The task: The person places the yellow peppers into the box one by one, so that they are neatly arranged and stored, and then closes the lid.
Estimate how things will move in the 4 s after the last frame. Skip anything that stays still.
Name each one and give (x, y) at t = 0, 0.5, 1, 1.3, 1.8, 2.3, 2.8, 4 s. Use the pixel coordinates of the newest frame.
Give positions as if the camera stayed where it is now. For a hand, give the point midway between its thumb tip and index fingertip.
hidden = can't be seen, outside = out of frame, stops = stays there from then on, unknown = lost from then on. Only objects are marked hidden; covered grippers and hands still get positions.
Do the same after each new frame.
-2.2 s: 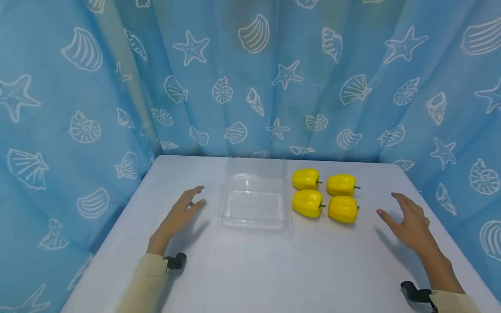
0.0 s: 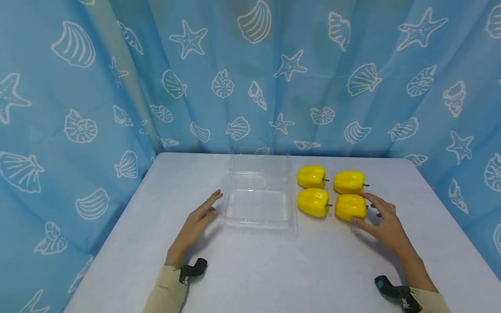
yellow bell pepper: (351, 208) (352, 207) (355, 202) (353, 200) (348, 197) (344, 194) (338, 190) (312, 182)
right hand: (356, 203) (358, 202) (361, 198) (359, 195) (355, 192) (350, 189) (344, 186) (317, 179)

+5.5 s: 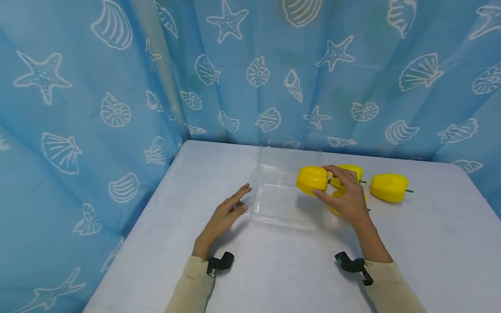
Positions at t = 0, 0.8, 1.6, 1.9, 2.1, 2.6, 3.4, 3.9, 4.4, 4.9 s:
yellow bell pepper: (312, 180) (297, 180) (284, 181) (278, 182) (277, 183) (272, 184) (268, 184) stops
right hand: (319, 177) (305, 178) (290, 178) (284, 179) (282, 179) (277, 181) (274, 181) (275, 181) (282, 180) (289, 180)

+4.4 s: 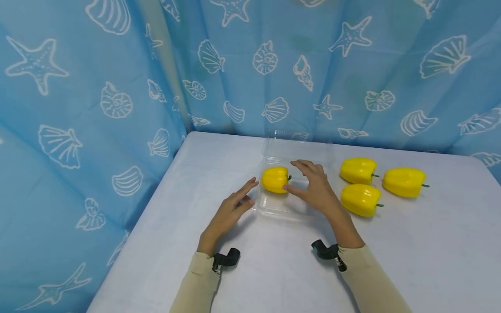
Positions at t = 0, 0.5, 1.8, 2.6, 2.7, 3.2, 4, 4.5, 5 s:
right hand: (290, 174) (297, 175) (325, 172) (337, 174) (339, 174) (342, 175) (354, 180) (357, 182) (361, 184)

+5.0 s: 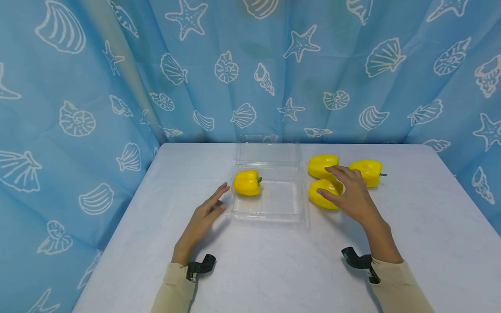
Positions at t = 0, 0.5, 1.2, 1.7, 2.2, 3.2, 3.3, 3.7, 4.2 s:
yellow bell pepper: (324, 194) (324, 194) (326, 192) (326, 192) (328, 190) (325, 184) (325, 183) (317, 179) (308, 177)
right hand: (323, 179) (328, 181) (328, 184) (327, 188) (330, 185) (330, 179) (329, 178) (322, 174) (314, 172)

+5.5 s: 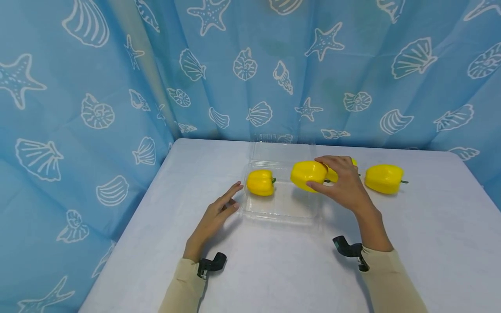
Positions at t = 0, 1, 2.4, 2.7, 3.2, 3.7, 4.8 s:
yellow bell pepper: (309, 176) (298, 176) (294, 182) stops
right hand: (312, 171) (301, 172) (297, 178) (297, 180) (297, 180) (298, 177) (326, 175)

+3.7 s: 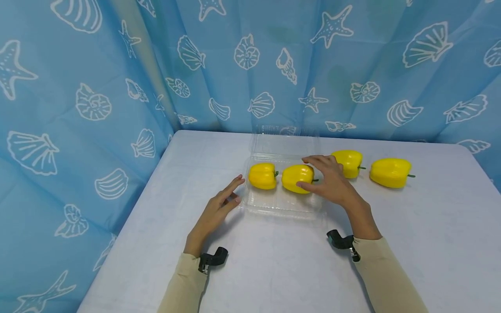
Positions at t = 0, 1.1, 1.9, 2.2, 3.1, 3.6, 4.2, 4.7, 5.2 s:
right hand: (302, 171) (330, 169) (349, 170) (358, 170) (376, 168) (384, 166) (392, 166) stops

